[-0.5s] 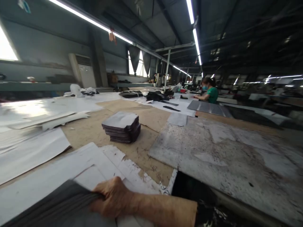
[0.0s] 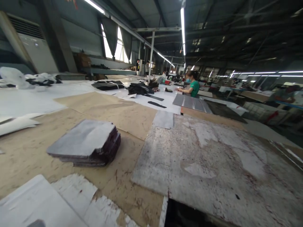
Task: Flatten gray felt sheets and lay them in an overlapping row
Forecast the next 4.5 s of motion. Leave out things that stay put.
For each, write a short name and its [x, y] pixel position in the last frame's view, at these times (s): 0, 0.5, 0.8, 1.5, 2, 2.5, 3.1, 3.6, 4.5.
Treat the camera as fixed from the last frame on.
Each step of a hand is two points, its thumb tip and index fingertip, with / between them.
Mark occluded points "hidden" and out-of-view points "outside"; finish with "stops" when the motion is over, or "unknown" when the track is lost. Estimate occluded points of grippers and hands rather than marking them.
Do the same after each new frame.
fanned gray felt sheets: [120, 198] [163, 142] [167, 129] [165, 127] [165, 127] [165, 127] [164, 127] [164, 127] [165, 124]

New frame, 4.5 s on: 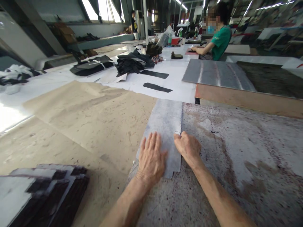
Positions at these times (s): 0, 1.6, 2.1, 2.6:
fanned gray felt sheets: [160, 145] [161, 144] [159, 144] [134, 162]
left hand: [163, 148]/[158, 133] [161, 151]/[153, 137] [164, 150]/[154, 136] outside
right hand: [177, 135]/[180, 139] [166, 153]/[167, 138] [167, 158]/[163, 139] [133, 186]/[123, 170]

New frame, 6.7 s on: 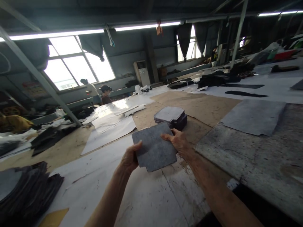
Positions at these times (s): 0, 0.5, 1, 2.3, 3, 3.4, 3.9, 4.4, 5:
thick stack of gray felt sheets: [154, 147] [149, 155] [144, 164] [143, 164] [140, 161] stops
left hand: [142, 139]/[145, 141] [121, 149]/[141, 146] [133, 157]/[136, 155] [135, 167]/[135, 158] [132, 163]/[131, 157] [132, 164]/[131, 158] [133, 162]/[132, 156] [133, 163]/[131, 157] [132, 164]/[131, 158]

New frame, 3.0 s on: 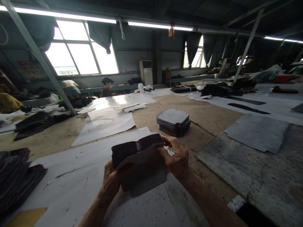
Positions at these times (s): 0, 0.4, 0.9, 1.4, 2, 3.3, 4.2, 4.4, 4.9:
thick stack of gray felt sheets: [140, 164] [139, 164] [140, 164] [140, 164] [139, 163] [138, 165] [172, 128] [162, 134] [138, 165]
thin stack of gray felt sheets: hidden hidden hidden hidden hidden hidden [139, 158] [125, 155] [118, 140]
left hand: [131, 166]/[130, 157] [131, 166]/[130, 159] [133, 164]/[132, 157] [133, 165]/[131, 158] [130, 165]/[129, 158] [129, 159]/[131, 155] [128, 157]/[128, 153] [118, 154]/[116, 151] [120, 156]/[124, 157]
right hand: [160, 146]/[162, 137] [161, 146]/[160, 139] [160, 147]/[161, 138] [160, 149]/[162, 140] [161, 147]/[158, 140] [149, 159]/[148, 154] [173, 136]/[174, 136] [168, 139]/[168, 137] [148, 155]/[150, 147]

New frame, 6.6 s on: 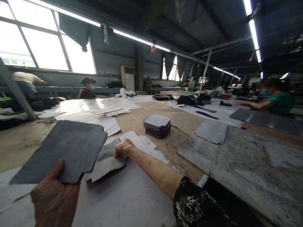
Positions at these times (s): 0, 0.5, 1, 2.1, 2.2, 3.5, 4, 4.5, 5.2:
thick stack of gray felt sheets: hidden [76, 149] [123, 160] [136, 168] [136, 168] [132, 167] [137, 167] [141, 168] [135, 167]
thin stack of gray felt sheets: [107, 160] [132, 137] hidden [135, 136] stops
right hand: [113, 157]/[118, 151] [136, 128]/[138, 128] [142, 132]/[136, 142] [143, 156]/[140, 146] [142, 157]/[142, 150] [141, 155]/[143, 149] unknown

